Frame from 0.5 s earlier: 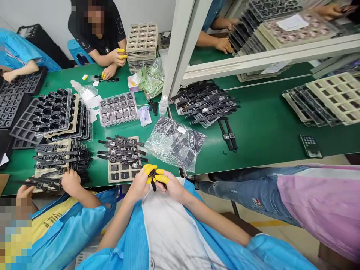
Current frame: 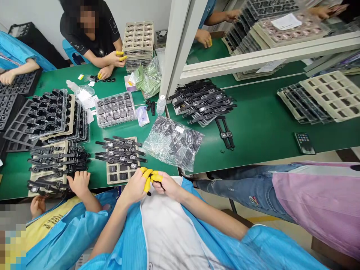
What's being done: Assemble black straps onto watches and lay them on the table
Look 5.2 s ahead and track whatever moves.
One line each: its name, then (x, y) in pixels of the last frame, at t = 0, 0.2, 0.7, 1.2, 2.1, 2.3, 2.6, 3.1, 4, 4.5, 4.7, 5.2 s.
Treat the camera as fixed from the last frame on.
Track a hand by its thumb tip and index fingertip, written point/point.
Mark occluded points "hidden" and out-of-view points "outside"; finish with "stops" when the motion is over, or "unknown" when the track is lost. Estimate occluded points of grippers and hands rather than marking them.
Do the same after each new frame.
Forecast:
black smartwatch: (150, 177) (149, 176) (122, 168) stops
black smartwatch: (112, 169) (112, 169) hidden hidden (110, 172) (139, 173) (143, 176) (144, 175) (150, 174) (153, 173) (150, 171) (148, 176)
pair of black watch straps: hidden hidden hidden hidden (165, 165) (155, 185) (157, 190) (160, 190) hidden hidden hidden hidden
left hand: (148, 181)/(154, 172) (145, 181)/(151, 170) (120, 175)/(123, 176) (117, 167)/(115, 165) (114, 173)/(115, 171) (139, 176)/(142, 168) (141, 179)/(150, 170) (143, 179)/(150, 170) unknown
right hand: (150, 179)/(154, 179) (148, 177)/(151, 180) (161, 166)/(159, 165) (176, 158)/(171, 151) (159, 165)/(158, 164) (146, 178)/(148, 180) (145, 180)/(148, 183) (149, 176)/(152, 179) (148, 177)/(153, 180) (147, 175)/(150, 177) (149, 175)/(152, 175) (148, 178)/(152, 178)

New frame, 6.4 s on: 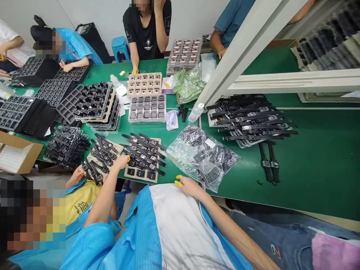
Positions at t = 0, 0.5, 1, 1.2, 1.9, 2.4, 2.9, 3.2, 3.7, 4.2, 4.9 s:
black smartwatch: (151, 176) (151, 176) (149, 174) (149, 173) (164, 177) (165, 176) (160, 176) (138, 161) (167, 176) (166, 180) (148, 175)
pair of black watch straps: hidden hidden (186, 162) (178, 175) (175, 191) (175, 190) (175, 189) (158, 175) hidden hidden hidden
left hand: (124, 162)/(127, 161) (145, 179)/(146, 177) (152, 180)/(151, 178) (151, 177)/(152, 178) (159, 179)/(169, 173) (161, 179)/(169, 170) (163, 177)/(163, 171) (146, 160)/(145, 158) (161, 179)/(172, 171) (164, 184)/(170, 175) (136, 175)/(140, 177)
right hand: (177, 182)/(178, 185) (199, 163)/(194, 153) (187, 164)/(185, 162) (175, 172)/(174, 174) (165, 180)/(167, 184) (169, 178)/(171, 181) (167, 177)/(169, 182) (166, 181)/(169, 186) (169, 179)/(171, 183) (168, 182)/(172, 185) (161, 182)/(162, 185)

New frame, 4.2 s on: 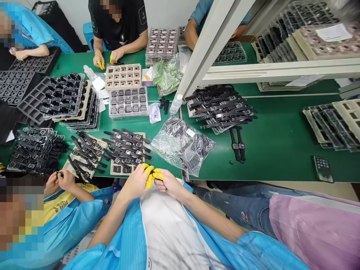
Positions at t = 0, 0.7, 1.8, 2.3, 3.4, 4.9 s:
black smartwatch: (151, 173) (135, 171) (138, 170) stops
black smartwatch: (127, 170) hidden (125, 170) (146, 172) (152, 172) (153, 173)
pair of black watch straps: hidden hidden (177, 156) (158, 185) (164, 185) hidden
left hand: (149, 177)/(154, 168) (123, 173)/(127, 174) (125, 173)/(125, 174) (140, 177)/(145, 168) (149, 176)/(155, 165) (145, 175)/(155, 165)
right hand: (152, 176)/(157, 177) (148, 176)/(150, 179) (176, 158)/(177, 156) (150, 175)/(151, 177) (155, 171)/(158, 176) (152, 175)/(155, 176)

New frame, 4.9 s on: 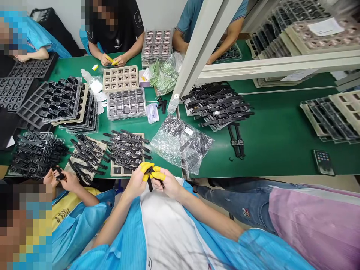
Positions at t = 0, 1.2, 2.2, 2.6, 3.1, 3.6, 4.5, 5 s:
black smartwatch: (150, 172) (126, 173) stops
black smartwatch: (117, 170) hidden (114, 172) (143, 177) (150, 174) (151, 176) (147, 178) (146, 178)
pair of black watch straps: hidden hidden (178, 153) (155, 183) (163, 188) (163, 189) hidden hidden
left hand: (144, 175)/(153, 164) (116, 173)/(119, 173) (114, 173)/(114, 173) (142, 178)/(145, 171) (146, 178)/(153, 168) stops
right hand: (151, 174)/(154, 176) (136, 177)/(135, 177) (179, 153)/(178, 152) (148, 180)/(150, 181) (153, 176)/(156, 179) (151, 176)/(156, 181) (146, 180)/(150, 183) (151, 177)/(155, 181)

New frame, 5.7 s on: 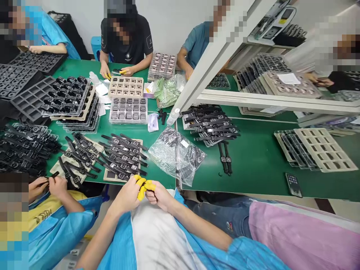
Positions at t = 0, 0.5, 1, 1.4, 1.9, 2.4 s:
black smartwatch: (143, 185) (120, 184) (111, 176) (110, 177) (110, 177) hidden
left hand: (141, 189)/(146, 182) (110, 186)/(113, 185) (105, 176)/(104, 175) (121, 186)/(121, 183) (116, 182)/(117, 181) (102, 174)/(101, 172)
right hand: (144, 187)/(148, 188) (134, 184)/(137, 188) (124, 183)/(124, 181) (131, 145)/(133, 141) (129, 142)/(131, 142) (147, 143)/(147, 146)

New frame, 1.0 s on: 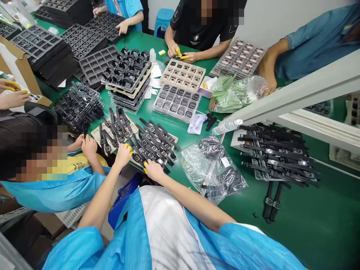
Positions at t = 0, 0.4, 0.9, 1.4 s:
beige tray of watches: (155, 146) (151, 151) (151, 151) (163, 154)
left hand: (132, 154)/(131, 154) (142, 170)/(142, 167) (139, 164)/(140, 163) (133, 153)/(132, 150)
right hand: (146, 169)/(146, 167) (165, 136)/(168, 132) (164, 132)/(165, 132) (188, 141)/(186, 145)

